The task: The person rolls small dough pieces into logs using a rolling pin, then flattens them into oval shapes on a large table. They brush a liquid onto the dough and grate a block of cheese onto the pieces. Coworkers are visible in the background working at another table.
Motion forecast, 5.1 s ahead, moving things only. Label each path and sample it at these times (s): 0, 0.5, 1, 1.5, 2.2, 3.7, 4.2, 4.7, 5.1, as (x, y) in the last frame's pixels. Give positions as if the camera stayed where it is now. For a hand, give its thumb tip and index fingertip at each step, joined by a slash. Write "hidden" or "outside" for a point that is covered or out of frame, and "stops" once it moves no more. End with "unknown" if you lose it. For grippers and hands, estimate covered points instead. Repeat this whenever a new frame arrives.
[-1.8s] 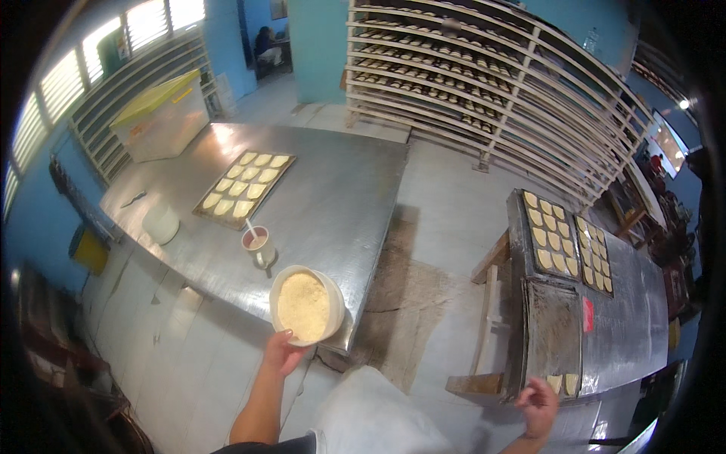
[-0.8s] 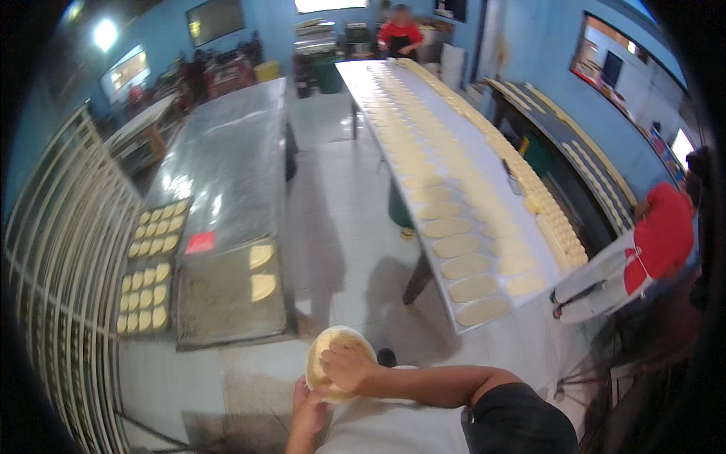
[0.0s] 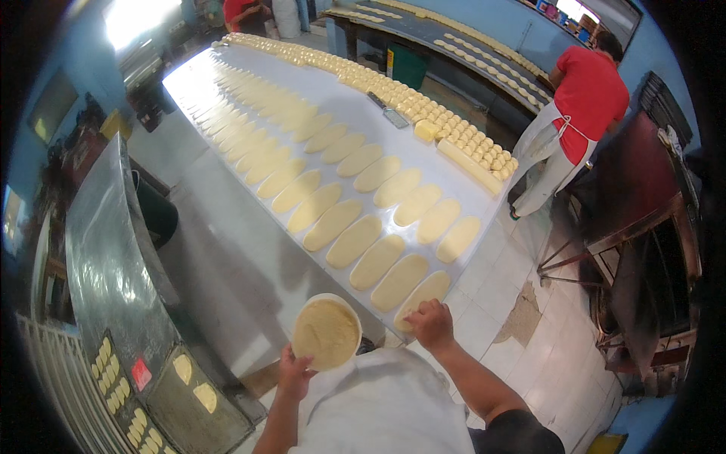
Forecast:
white plastic tub of yellow crumbly filling: (327, 333) (304, 299) (301, 283) (277, 268) (282, 280) (312, 261) (302, 261) (311, 263) (295, 264)
left hand: (308, 357)/(300, 340) (283, 315)/(277, 298) (276, 291)/(273, 275) (256, 283)/(251, 271) (261, 293)/(255, 281) (286, 267)/(284, 253) (277, 272)/(274, 257) (287, 272)/(281, 258) (272, 274)/(266, 262)
right hand: (408, 319)/(409, 318) (322, 309)/(325, 303) (326, 283)/(328, 284) (347, 260)/(351, 259) (302, 261)/(307, 263) (453, 253)/(453, 255) (415, 235)/(419, 236) (313, 273)/(316, 273) (408, 222)/(409, 224)

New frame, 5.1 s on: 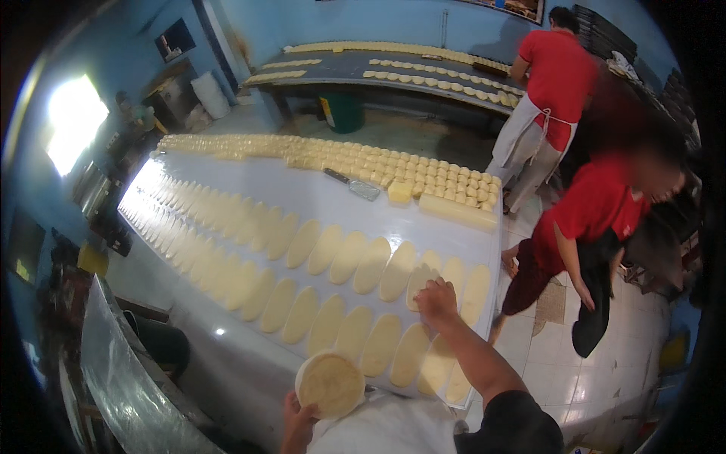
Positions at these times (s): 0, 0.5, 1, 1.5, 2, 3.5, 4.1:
white plastic tub of yellow crumbly filling: (330, 385) (311, 386) (282, 362) (256, 351) (256, 352) (245, 347) (233, 340)
left hand: (315, 406)/(302, 391) (294, 408)/(285, 396) (266, 378)/(261, 361) (237, 366)/(236, 353) (238, 368)/(235, 355) (228, 363)/(228, 352) (213, 349)/(216, 335)
right hand: (418, 300)/(420, 300) (374, 307)/(382, 303) (290, 376)/(291, 374) (374, 282)/(376, 283) (329, 284)/(335, 284) (270, 297)/(277, 298) (250, 341)/(251, 340)

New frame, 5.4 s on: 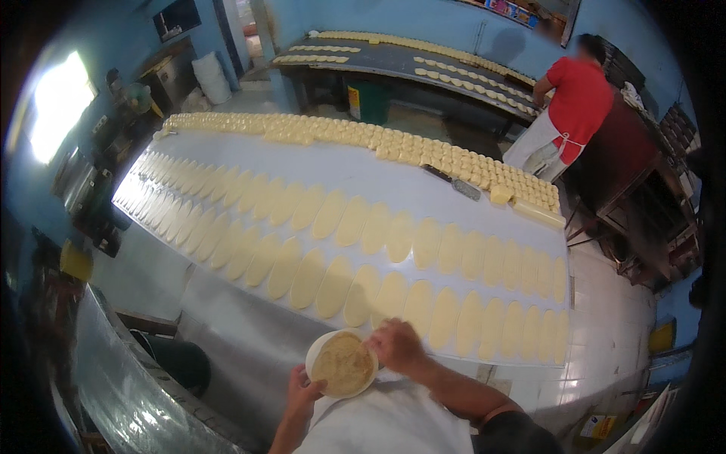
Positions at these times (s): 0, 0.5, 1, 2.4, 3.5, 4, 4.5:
white plastic tub of yellow crumbly filling: (341, 363) (315, 366) (314, 362) (267, 336) (242, 322) (263, 306) (258, 300)
left hand: (325, 383)/(309, 365) (299, 388)/(284, 374) (300, 383)/(287, 368) (250, 351)/(243, 336) (224, 336)/(221, 325) (240, 318)/(239, 307) (235, 311)/(234, 300)
right hand: (368, 345)/(373, 346) (359, 314)/(362, 313) (330, 371)/(332, 370) (282, 341)/(285, 340) (252, 320)/(256, 319) (314, 278)/(312, 279) (386, 244)/(390, 244)

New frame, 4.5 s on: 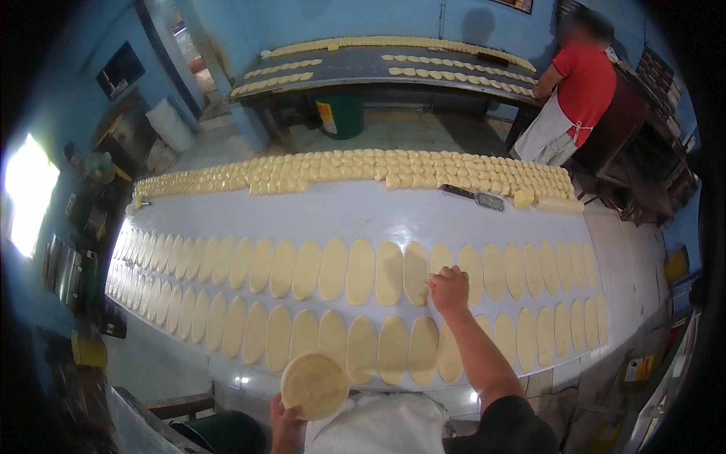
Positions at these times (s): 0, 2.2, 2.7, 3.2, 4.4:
white plastic tub of yellow crumbly filling: (314, 386) (309, 393) (298, 402) (288, 401) (241, 398)
left hand: (298, 408)/(287, 392) (298, 415)/(284, 402) (289, 425)/(279, 413) (278, 424)/(270, 412) (231, 417)/(225, 404)
right hand: (429, 285)/(431, 284) (323, 392)/(323, 389) (328, 291)/(332, 291) (293, 346)/(297, 344) (286, 351)/(291, 348)

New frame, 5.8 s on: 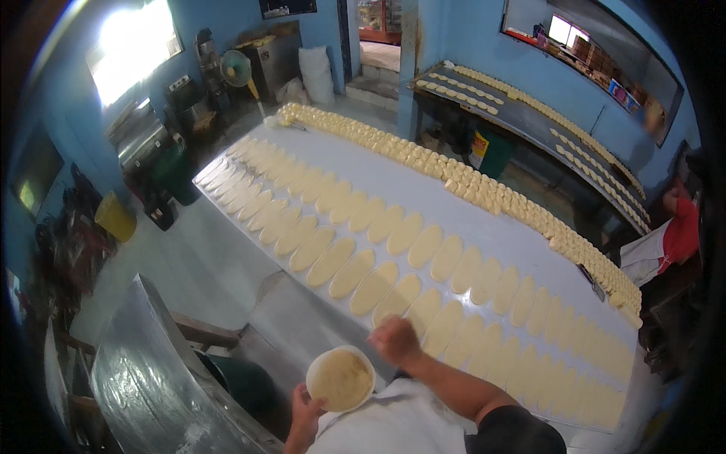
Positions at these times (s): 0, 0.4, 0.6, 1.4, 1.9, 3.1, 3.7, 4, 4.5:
white plastic tub of yellow crumbly filling: (340, 379) (352, 368) (355, 356) (345, 333) (348, 320) (303, 316) (283, 317) (274, 313) (276, 314)
left hand: (324, 398)/(310, 384) (334, 383)/(321, 366) (336, 370)/(323, 354) (325, 345)/(314, 332) (328, 332)/(317, 317) (282, 328)/(277, 315) (257, 325)/(257, 311) stops
right hand: (371, 345)/(375, 343) (363, 377)/(363, 372) (410, 331)/(408, 330) (430, 278)/(433, 281) (369, 324)/(368, 324) (312, 322)/(315, 321) (370, 308)/(372, 308) (352, 292)/(353, 293) (285, 321)/(290, 320)

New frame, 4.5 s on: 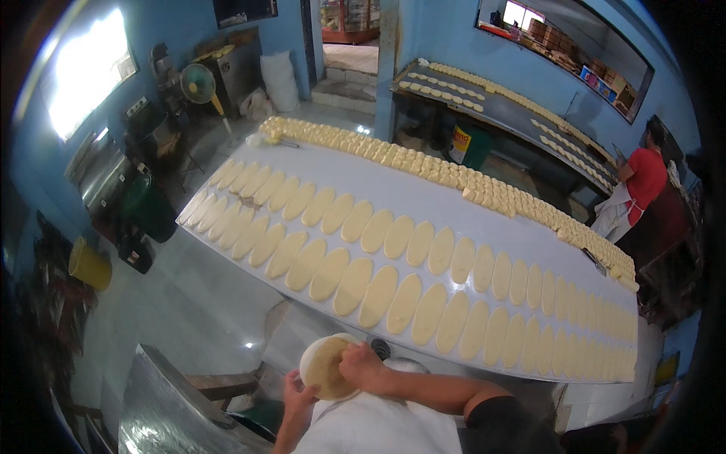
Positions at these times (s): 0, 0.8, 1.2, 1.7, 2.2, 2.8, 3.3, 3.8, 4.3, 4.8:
white plastic tub of yellow crumbly filling: (332, 367) (300, 363) (306, 352) (296, 344) (258, 329) (246, 312) (229, 314) (229, 314) (226, 309) (204, 297)
left hand: (317, 386)/(302, 371) (288, 382)/(274, 374) (293, 370)/(279, 363) (282, 361)/(268, 355) (242, 344)/(234, 334) (228, 323)/(224, 313) (213, 327)/(208, 321) (213, 329)/(209, 324) (211, 323)/(207, 318) (189, 307)/(186, 306)
right hand: (346, 372)/(349, 369) (349, 307)/(353, 308) (322, 352)/(324, 350) (322, 302)/(323, 302) (306, 285)/(311, 284) (254, 318)/(258, 319) (281, 271)/(283, 271) (245, 288)/(249, 287) (227, 296)/(232, 295) (241, 256)/(242, 255)

